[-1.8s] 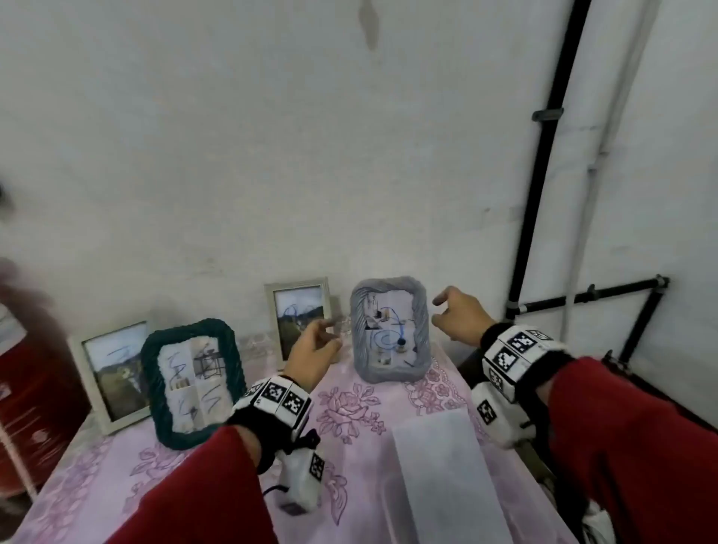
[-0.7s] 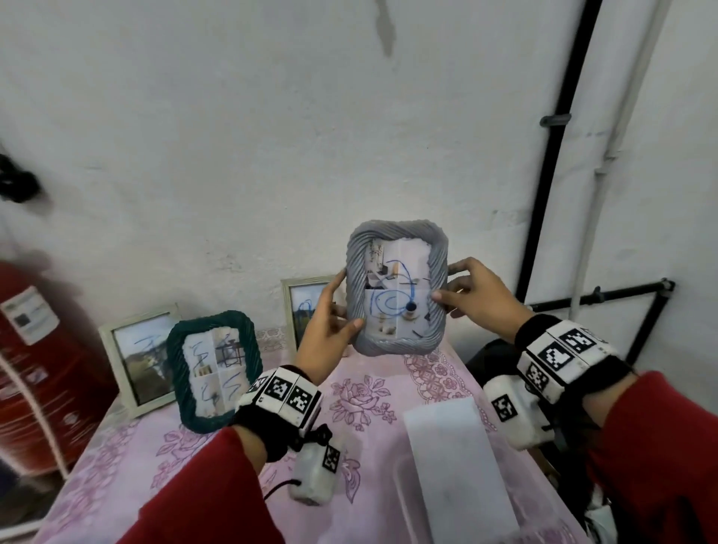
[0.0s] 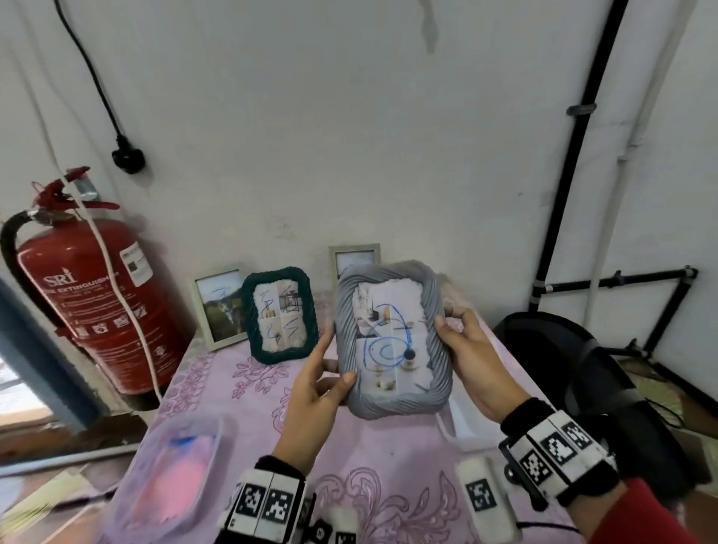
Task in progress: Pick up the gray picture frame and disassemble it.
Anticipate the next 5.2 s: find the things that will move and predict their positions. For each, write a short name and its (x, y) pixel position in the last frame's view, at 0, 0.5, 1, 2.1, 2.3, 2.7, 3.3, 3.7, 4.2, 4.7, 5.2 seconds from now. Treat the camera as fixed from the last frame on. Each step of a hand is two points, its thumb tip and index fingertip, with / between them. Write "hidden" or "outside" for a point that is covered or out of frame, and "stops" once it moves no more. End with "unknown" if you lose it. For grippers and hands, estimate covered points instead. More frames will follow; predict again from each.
gray picture frame: (393, 339) (368, 406) (350, 400) (342, 424) (349, 436) (353, 454) (352, 455) (353, 454) (353, 457) stops
brown backing board: hidden hidden hidden (341, 424) (347, 436) (351, 454) (351, 455) (352, 454) (353, 457) stops
rounded photo sheet with white back: (392, 339) (366, 408) (349, 396) hidden hidden hidden hidden hidden hidden hidden hidden
left hand: (351, 374)/(335, 326) (325, 442)/(312, 396) (391, 452)/(377, 403) (283, 442)/(291, 412) (286, 452)/(298, 429) (312, 479)/(303, 456) (319, 496)/(301, 457) (314, 494)/(300, 456) (297, 486)/(302, 465) (301, 428)/(295, 419) (320, 411)/(306, 415)
right hand: (436, 315)/(434, 310) (408, 382)/(404, 379) (394, 387)/(394, 381) (387, 437)/(376, 427) (391, 445)/(381, 426) (391, 463)/(390, 430) (386, 490)/(391, 428) (393, 486)/(394, 429) (398, 462)/(392, 432) (376, 419)/(380, 394) (367, 401)/(377, 400)

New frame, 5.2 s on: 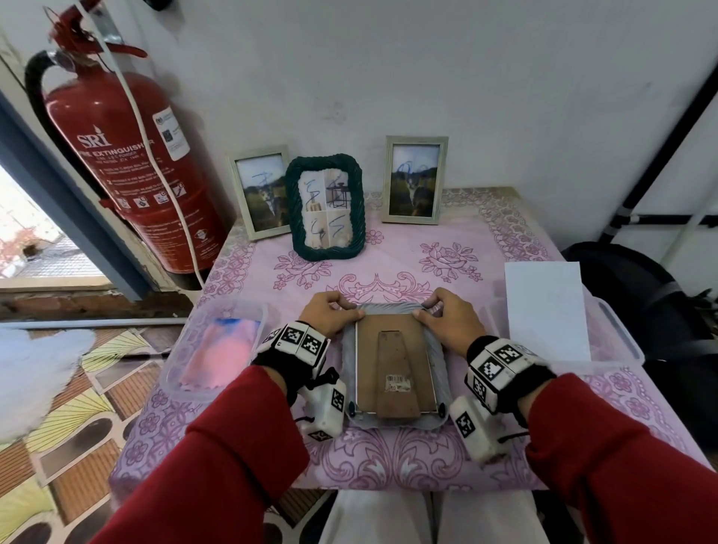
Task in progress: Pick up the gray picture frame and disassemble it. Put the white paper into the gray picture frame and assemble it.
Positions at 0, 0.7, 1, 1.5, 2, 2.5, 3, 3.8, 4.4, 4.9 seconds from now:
brown backing board: (395, 363) (394, 364) (394, 363) (395, 367) (393, 366) (368, 363) (311, 363) (299, 370) stops
rounded photo sheet with white back: hidden hidden hidden hidden hidden (401, 406) (401, 406) (401, 406) (397, 389) (379, 376)
left hand: (364, 312)/(349, 314) (354, 311)/(353, 310) (350, 312)/(350, 308) (373, 351)/(364, 342) (404, 383)/(373, 381) (374, 376)/(347, 357) (312, 381)/(285, 354) (349, 363)/(340, 357) (367, 366)/(351, 359) (347, 357)/(335, 348)
right hand: (414, 309)/(426, 310) (421, 312)/(423, 311) (425, 312)/(423, 308) (426, 363)/(425, 318) (429, 375)/(426, 330) (428, 374)/(423, 335) stops

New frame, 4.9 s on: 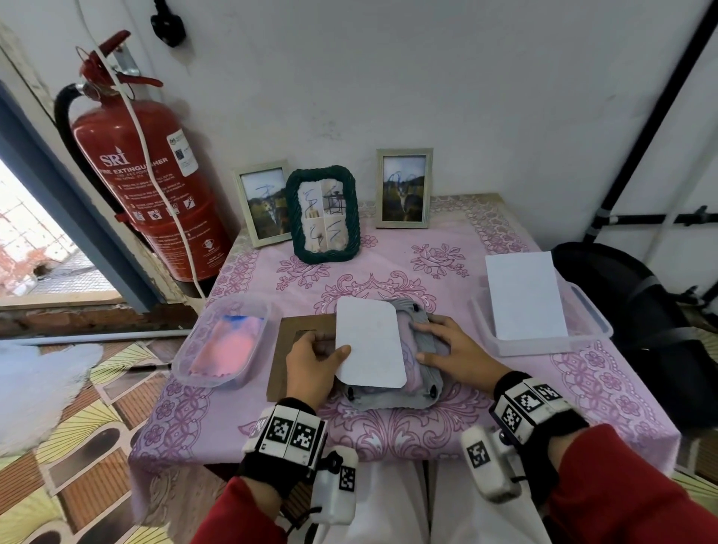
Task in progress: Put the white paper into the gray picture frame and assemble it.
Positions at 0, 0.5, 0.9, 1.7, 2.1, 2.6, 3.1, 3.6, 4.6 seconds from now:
rounded photo sheet with white back: (370, 342) (399, 328) (451, 330) (490, 341) (488, 347) stops
rounded white paper with printed front: hidden hidden hidden hidden hidden hidden hidden (603, 192) (453, 225)
left hand: (346, 344)/(334, 337) (368, 334)/(357, 323) (424, 334)/(412, 323) (468, 354)/(457, 334) (463, 355)/(461, 336) (479, 303)/(478, 287) (483, 274)/(481, 269) (482, 257)/(483, 248) (388, 251)/(383, 236)
right hand: (418, 356)/(413, 324) (447, 329)/(436, 294) (522, 346)/(515, 340) (516, 345)/(514, 342) (522, 346)/(509, 343) (559, 301)/(552, 283) (555, 278)/(559, 260) (557, 249)/(559, 238) (455, 238)/(463, 216)

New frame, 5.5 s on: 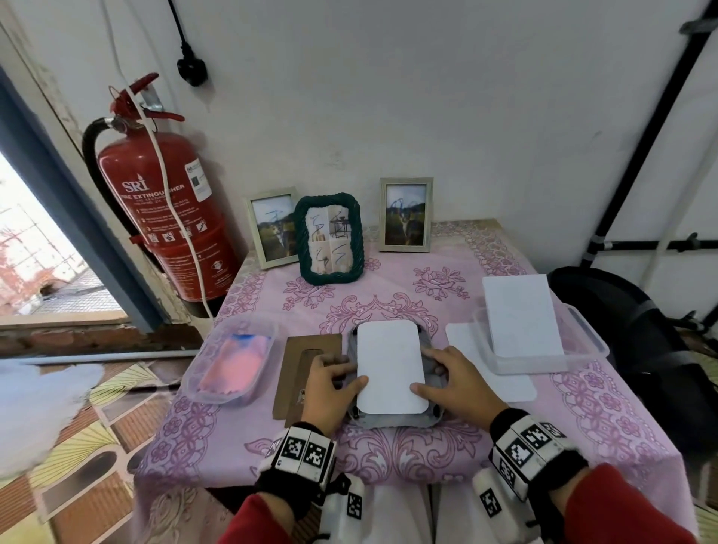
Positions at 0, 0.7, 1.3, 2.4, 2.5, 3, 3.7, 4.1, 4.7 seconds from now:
brown backing board: (304, 375) (304, 375) (304, 375) (319, 356) (316, 343) (386, 361) (393, 372) stops
rounded white paper with printed front: (390, 367) (393, 363) (393, 362) (414, 350) (414, 350) (414, 350) hidden hidden hidden
left hand: (364, 374)/(355, 360) (366, 380)/(356, 360) (344, 370)/(343, 350) (299, 346)/(288, 325) (295, 340)/(286, 319) (359, 362)/(350, 343) (371, 371)/(358, 352) (362, 369)/(351, 354) (364, 374)/(357, 359)
right hand: (411, 383)/(413, 338) (413, 384)/(422, 347) (422, 380)/(423, 352) (436, 373)/(425, 357) (436, 372)/(425, 357) (437, 370)/(425, 355) (435, 370)/(425, 355) (429, 372)/(424, 356) (426, 368)/(421, 354)

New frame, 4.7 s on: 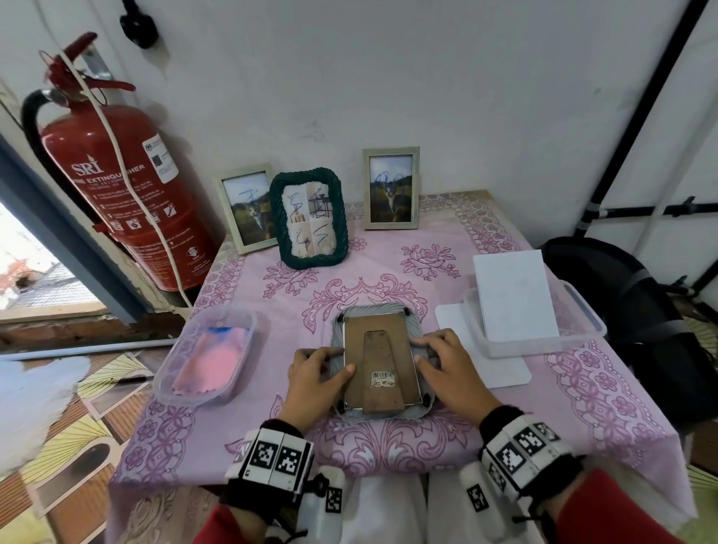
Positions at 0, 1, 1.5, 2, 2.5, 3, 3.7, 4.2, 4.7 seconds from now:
left hand: (350, 364)/(343, 348) (350, 355)/(337, 321) (347, 355)/(337, 323) (349, 353)/(343, 320) (350, 353)/(342, 319) (349, 354)/(342, 319) (350, 404)/(335, 386) (347, 407)/(342, 399) (345, 404)/(342, 392)
right hand: (415, 355)/(409, 340) (397, 347)/(409, 316) (396, 347)/(408, 315) (396, 346)/(405, 314) (396, 349)/(400, 307) (396, 348)/(399, 307) (417, 404)/(423, 392) (420, 401)/(424, 394) (421, 403)/(418, 391)

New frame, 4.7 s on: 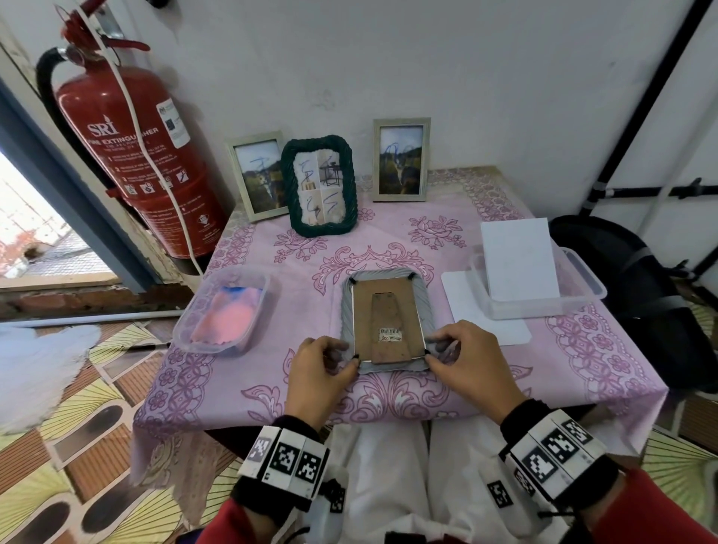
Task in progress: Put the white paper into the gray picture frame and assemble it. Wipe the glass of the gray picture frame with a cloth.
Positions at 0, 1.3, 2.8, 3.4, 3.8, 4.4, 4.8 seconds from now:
gray picture frame: (388, 321) (390, 309) (379, 298) (379, 321) stops
rounded white paper with printed front: hidden hidden (378, 294) (379, 318) stops
pink and blue cloth: (227, 315) (227, 315) (227, 315) (227, 315) (227, 315) (237, 309) (234, 298)
left hand: (355, 356)/(352, 346) (366, 341)/(348, 325) (345, 306)/(330, 277) (350, 326)/(330, 304) (342, 323)/(328, 302) (243, 330)/(239, 303) (227, 309)/(230, 289)
right hand: (427, 357)/(424, 346) (398, 334)/(390, 317) (409, 301)/(419, 275) (408, 329)/(424, 297) (408, 330)/(418, 298) stops

